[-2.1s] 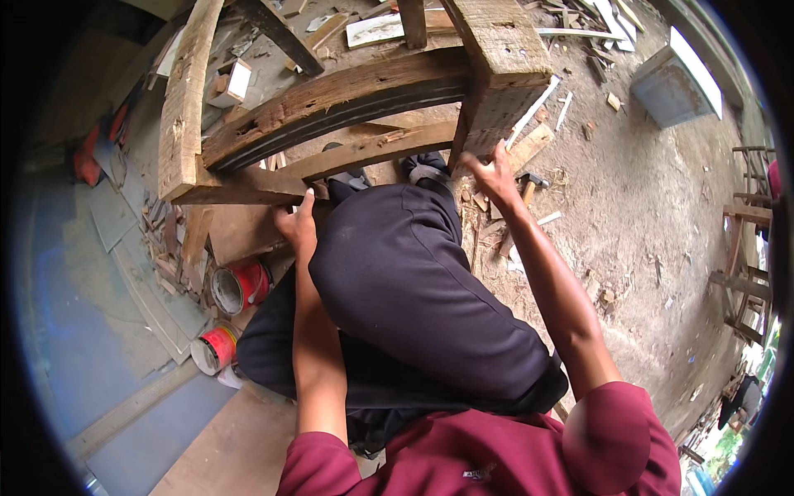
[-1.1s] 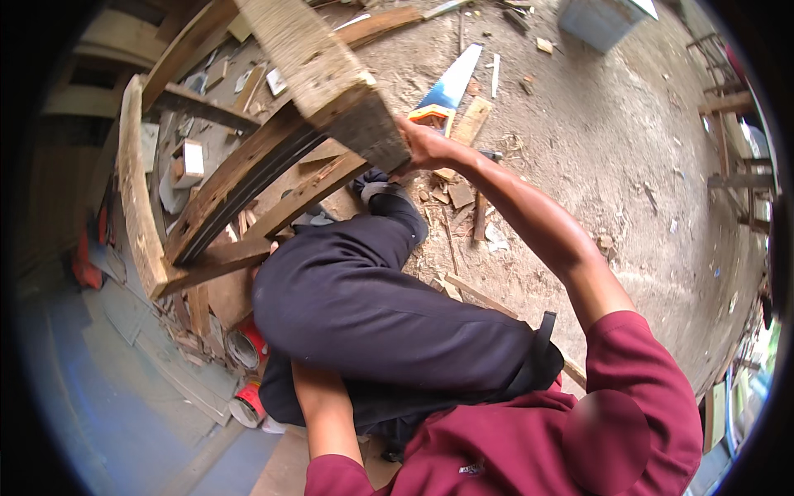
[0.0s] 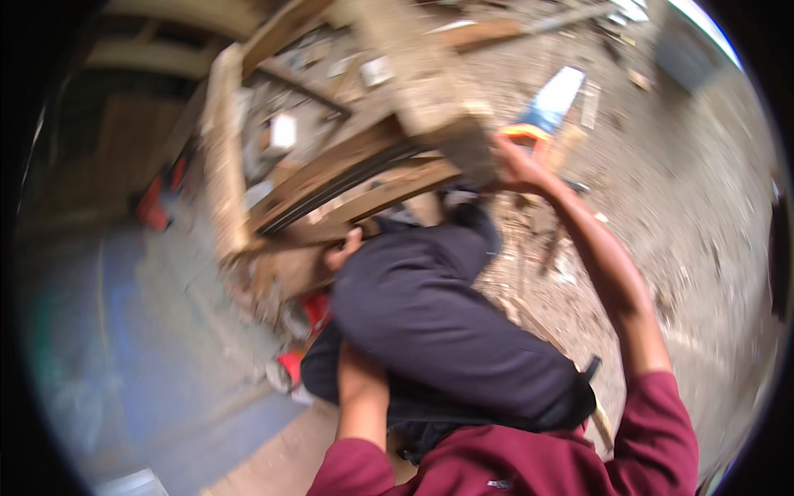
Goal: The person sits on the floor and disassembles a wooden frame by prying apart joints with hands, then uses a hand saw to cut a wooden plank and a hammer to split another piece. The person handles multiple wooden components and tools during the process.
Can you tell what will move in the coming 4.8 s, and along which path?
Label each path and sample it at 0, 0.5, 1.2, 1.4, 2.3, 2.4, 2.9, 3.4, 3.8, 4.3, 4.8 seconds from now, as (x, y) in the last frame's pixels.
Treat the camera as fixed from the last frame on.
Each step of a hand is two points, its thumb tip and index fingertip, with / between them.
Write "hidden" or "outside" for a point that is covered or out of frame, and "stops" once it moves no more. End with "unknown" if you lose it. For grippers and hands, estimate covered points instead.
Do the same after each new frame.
narrow wooden plank: (391, 188) (416, 180) (412, 181) (416, 185) (395, 192) (396, 189) (398, 190) (399, 188) (412, 180) (399, 190) (401, 188)
small dark pencil: hidden hidden hidden hidden (391, 226) (433, 212) (472, 194) (470, 184) (395, 220) (453, 198) (474, 201)
left hand: (353, 239)/(346, 238) (368, 256)/(355, 247) (393, 254)/(390, 249) (389, 255)/(389, 253) (392, 223)/(388, 220) (435, 209)/(436, 205) (467, 188)/(469, 196) (463, 181)/(471, 184) (379, 215)/(389, 214) (455, 211)/(464, 205) (461, 195)/(464, 192)
right hand: (487, 189)/(481, 137) (504, 183)/(499, 163) (497, 184)/(491, 162) (495, 189)/(492, 177) (487, 196)/(480, 169) (488, 196)/(481, 170) (488, 195)/(480, 162) (490, 194)/(482, 159) (489, 194)/(480, 149) (488, 189)/(479, 155) (487, 191)/(479, 158)

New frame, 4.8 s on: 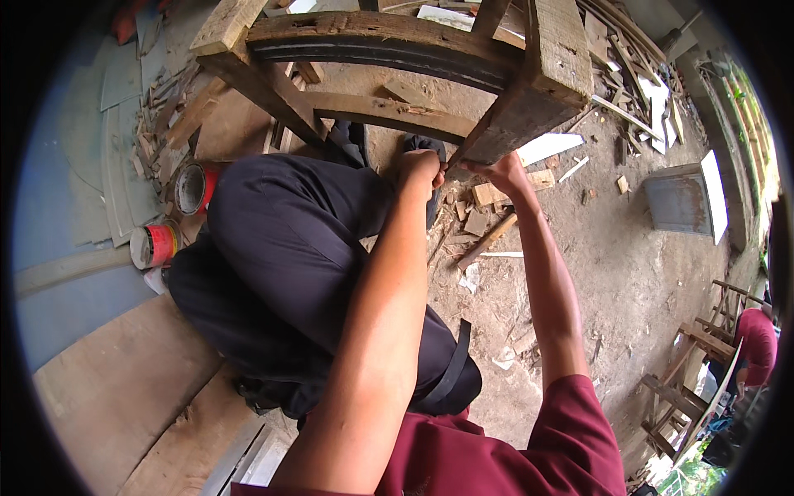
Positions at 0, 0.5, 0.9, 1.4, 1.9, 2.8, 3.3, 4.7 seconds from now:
narrow wooden plank: (391, 113) (392, 112) (397, 115) (391, 114) (386, 112) (385, 109) (367, 107) (387, 110)
left hand: (436, 155)/(441, 154) (454, 153)/(458, 150) (452, 152)/(453, 151) (419, 108)/(420, 127) (420, 109)/(421, 130) (422, 109)/(419, 131) (403, 104)/(413, 122) (448, 157)/(452, 155)
right hand: (466, 166)/(476, 137) (467, 167)/(473, 148) (469, 167)/(476, 147) (466, 168)/(482, 131) (464, 167)/(484, 128) (460, 168)/(476, 127) (442, 156)/(501, 126) (453, 155)/(487, 128)

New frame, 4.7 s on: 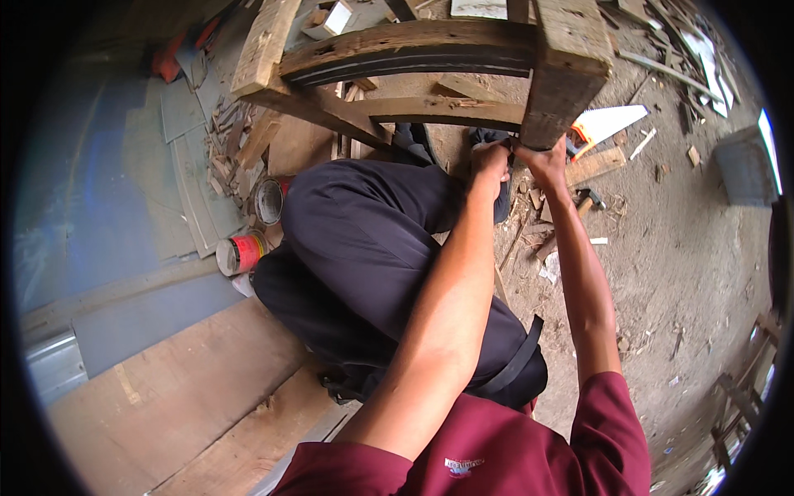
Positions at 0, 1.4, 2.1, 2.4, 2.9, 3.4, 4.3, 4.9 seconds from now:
narrow wooden plank: (440, 109) (448, 115) (445, 112) (444, 111) (444, 113) (442, 109) (434, 91) (436, 107)
left hand: (509, 148)/(513, 145) (484, 147)/(479, 142) (481, 149)/(471, 124) (481, 146)/(468, 125) (456, 122)/(470, 122) (476, 113)/(477, 122) (484, 104)/(472, 116) (477, 111)/(478, 124)
right hand: (513, 145)/(542, 112) (519, 145)/(530, 133) stops

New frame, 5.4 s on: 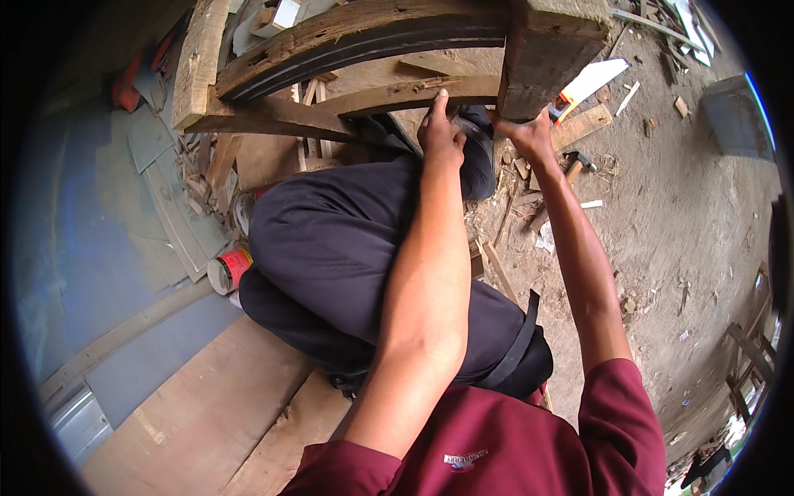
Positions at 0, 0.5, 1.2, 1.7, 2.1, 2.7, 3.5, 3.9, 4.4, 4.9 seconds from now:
narrow wooden plank: (409, 94) (410, 95) (435, 87) (447, 81) (453, 80) (444, 86) (409, 85) (415, 94) (396, 97) (402, 90)
left hand: (442, 89)/(448, 102) (446, 90)/(451, 104) (463, 86)/(458, 92) (478, 77)/(471, 88) (486, 76)/(479, 86) (480, 82)/(473, 89) (449, 84)/(443, 94) (445, 88)/(451, 102) (428, 84)/(445, 97) (437, 87)/(444, 98)
right hand: (490, 118)/(511, 86) (496, 117)/(506, 100) (508, 107)/(530, 78) (455, 111)/(471, 76) (458, 110)/(475, 76) (468, 115)/(486, 81) (491, 111)/(497, 102) (492, 115)/(517, 88) (480, 121)/(532, 89) (488, 115)/(529, 72)

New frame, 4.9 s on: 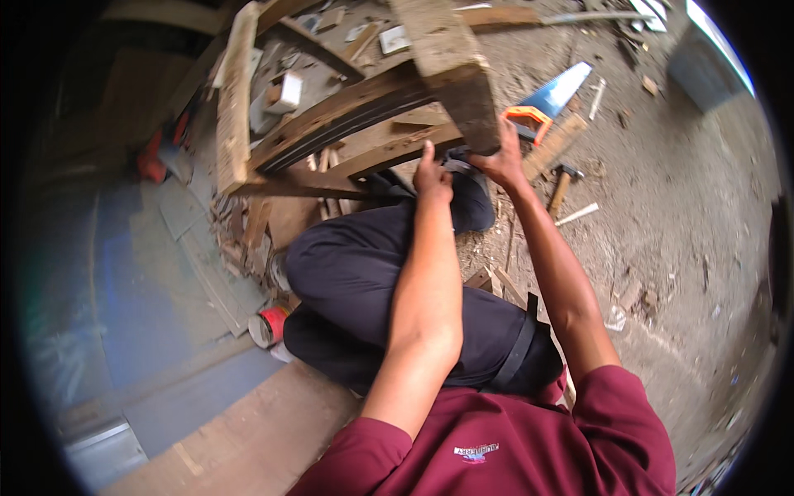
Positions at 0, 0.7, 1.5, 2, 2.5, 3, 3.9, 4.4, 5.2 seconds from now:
narrow wooden plank: (395, 150) (411, 146) (403, 140) (409, 146) (408, 148) (408, 150) (407, 151) (406, 150) (390, 154)
left hand: (423, 141)/(431, 149) (439, 138)/(444, 155) (437, 133)/(435, 139) (438, 137)/(439, 149) (435, 137)/(440, 148) (436, 139)/(441, 152) (436, 138)/(439, 156) (436, 139)/(440, 157) (427, 141)/(437, 148)
right hand: (467, 156)/(492, 108) (480, 150)/(487, 139) (479, 148)/(489, 132) (479, 148)/(489, 136) (481, 151)/(484, 136) (481, 152)/(486, 141) (480, 153)/(487, 138) (477, 154)/(490, 134) (469, 159)/(504, 129)

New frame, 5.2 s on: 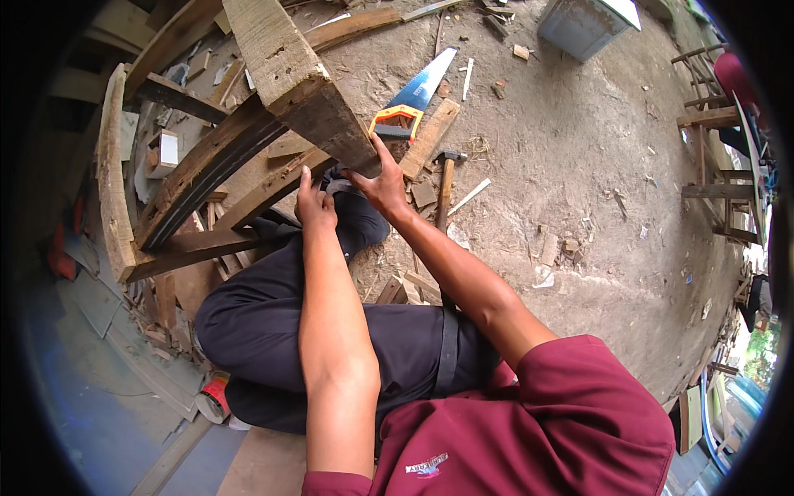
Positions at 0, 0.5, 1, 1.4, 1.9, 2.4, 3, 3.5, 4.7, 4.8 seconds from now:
narrow wooden plank: (270, 190) (281, 182) (283, 183) (287, 178) (289, 179) (286, 179) (286, 179) (290, 178) (316, 152) (319, 153)
left hand: (304, 166)/(316, 170) (311, 162)/(318, 178) (313, 162)/(320, 175) (316, 161)/(321, 167) (317, 159)/(323, 165) (319, 162)/(320, 164) (315, 161)/(319, 165) (317, 159)/(320, 162) (335, 141)/(330, 153) (337, 139)/(336, 154)
right hand: (348, 173)/(377, 132) (355, 167)/(370, 139) (354, 167)/(372, 141) (351, 162)/(376, 140) (353, 162)/(375, 136) (348, 164)/(367, 135) (352, 163)/(368, 137) (353, 162)/(367, 134) (349, 154)/(364, 131) (346, 154)/(362, 132)

